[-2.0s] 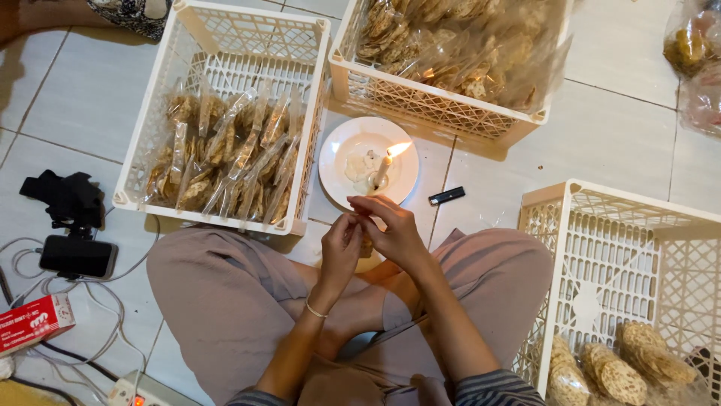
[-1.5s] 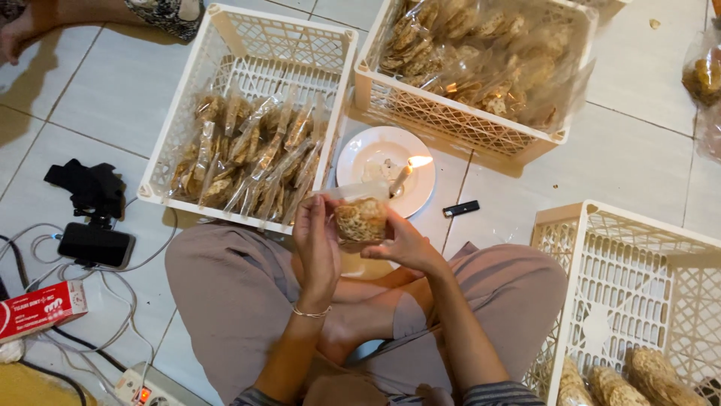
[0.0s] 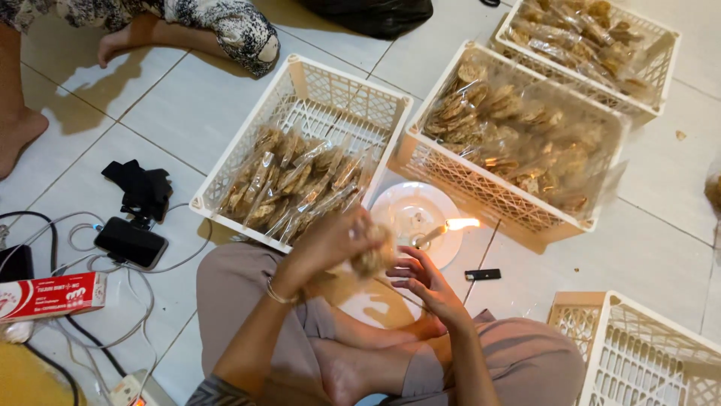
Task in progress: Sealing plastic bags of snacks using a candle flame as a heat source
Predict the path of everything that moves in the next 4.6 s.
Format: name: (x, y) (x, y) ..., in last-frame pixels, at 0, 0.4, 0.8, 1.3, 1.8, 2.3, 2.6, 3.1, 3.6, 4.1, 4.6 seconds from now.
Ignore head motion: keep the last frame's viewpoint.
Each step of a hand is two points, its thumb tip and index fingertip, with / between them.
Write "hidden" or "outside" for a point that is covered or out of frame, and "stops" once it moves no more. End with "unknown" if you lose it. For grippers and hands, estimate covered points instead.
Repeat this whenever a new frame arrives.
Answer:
clear plastic bag of round chips: (372, 250) (374, 112) (378, 132) (375, 156) (374, 158) (384, 162) stops
left hand: (384, 255)/(371, 238) (385, 108)/(365, 104) (382, 134)/(373, 127) (379, 159)/(367, 159) (380, 158)/(367, 154) (390, 162)/(368, 136) (400, 237)/(394, 207) (396, 306)/(399, 286) (399, 310)/(400, 297) (433, 289)/(433, 286) (411, 318)/(415, 312)
right hand: (407, 283)/(399, 247) (389, 295)/(378, 274) (375, 302)/(371, 286) (375, 305)/(369, 290) (376, 303)/(371, 287) (378, 300)/(373, 284) (398, 298)/(394, 275) (524, 311)/(517, 309) outside outside outside

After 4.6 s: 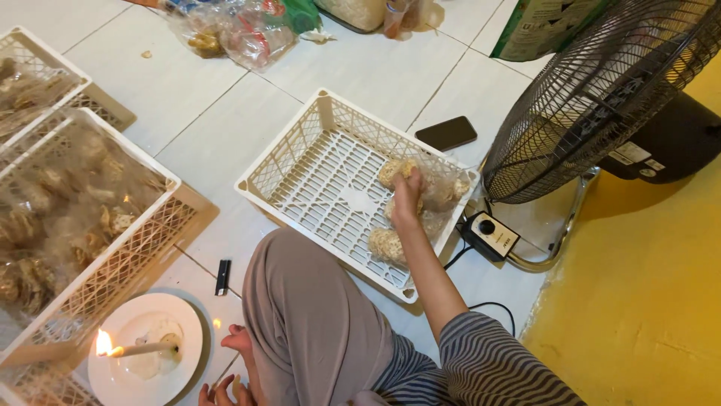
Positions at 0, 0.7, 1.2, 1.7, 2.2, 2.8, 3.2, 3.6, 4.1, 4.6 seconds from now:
clear plastic bag of round chips: (395, 174) (355, 192) outside outside outside outside outside outside outside outside
left hand: (238, 382)/(232, 376) (246, 378)/(236, 367) outside/(189, 367) outside outside outside outside outside/(201, 397) outside outside
right hand: (394, 180)/(416, 167) (356, 206)/(362, 177) (249, 370)/(230, 354) outside/(186, 379) (221, 383)/(210, 368) (225, 352)/(223, 341) outside/(198, 377) (206, 390)/(205, 383) (219, 371)/(219, 377) (203, 384)/(203, 391)

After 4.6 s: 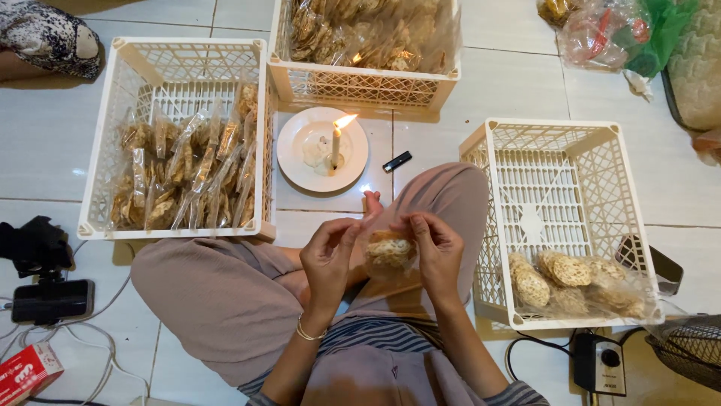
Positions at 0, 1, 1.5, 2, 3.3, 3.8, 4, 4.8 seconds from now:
clear plastic bag of round chips: (389, 248) (374, 237) (373, 235) (379, 235) (372, 238) (372, 236) (379, 240) (378, 242)
left hand: (356, 224)/(356, 222) (346, 219)/(352, 217) (348, 221)/(337, 211) (352, 227)/(353, 221) (346, 227)/(351, 227) (348, 225)/(350, 215) (377, 225)/(381, 208) (376, 235)/(373, 230)
right hand: (410, 214)/(398, 216) (402, 212)/(401, 209) (408, 215)/(402, 212) (408, 225)/(403, 213) (400, 225)/(398, 220) (397, 227)/(393, 223) (394, 229)/(390, 226) (385, 247)/(407, 190)

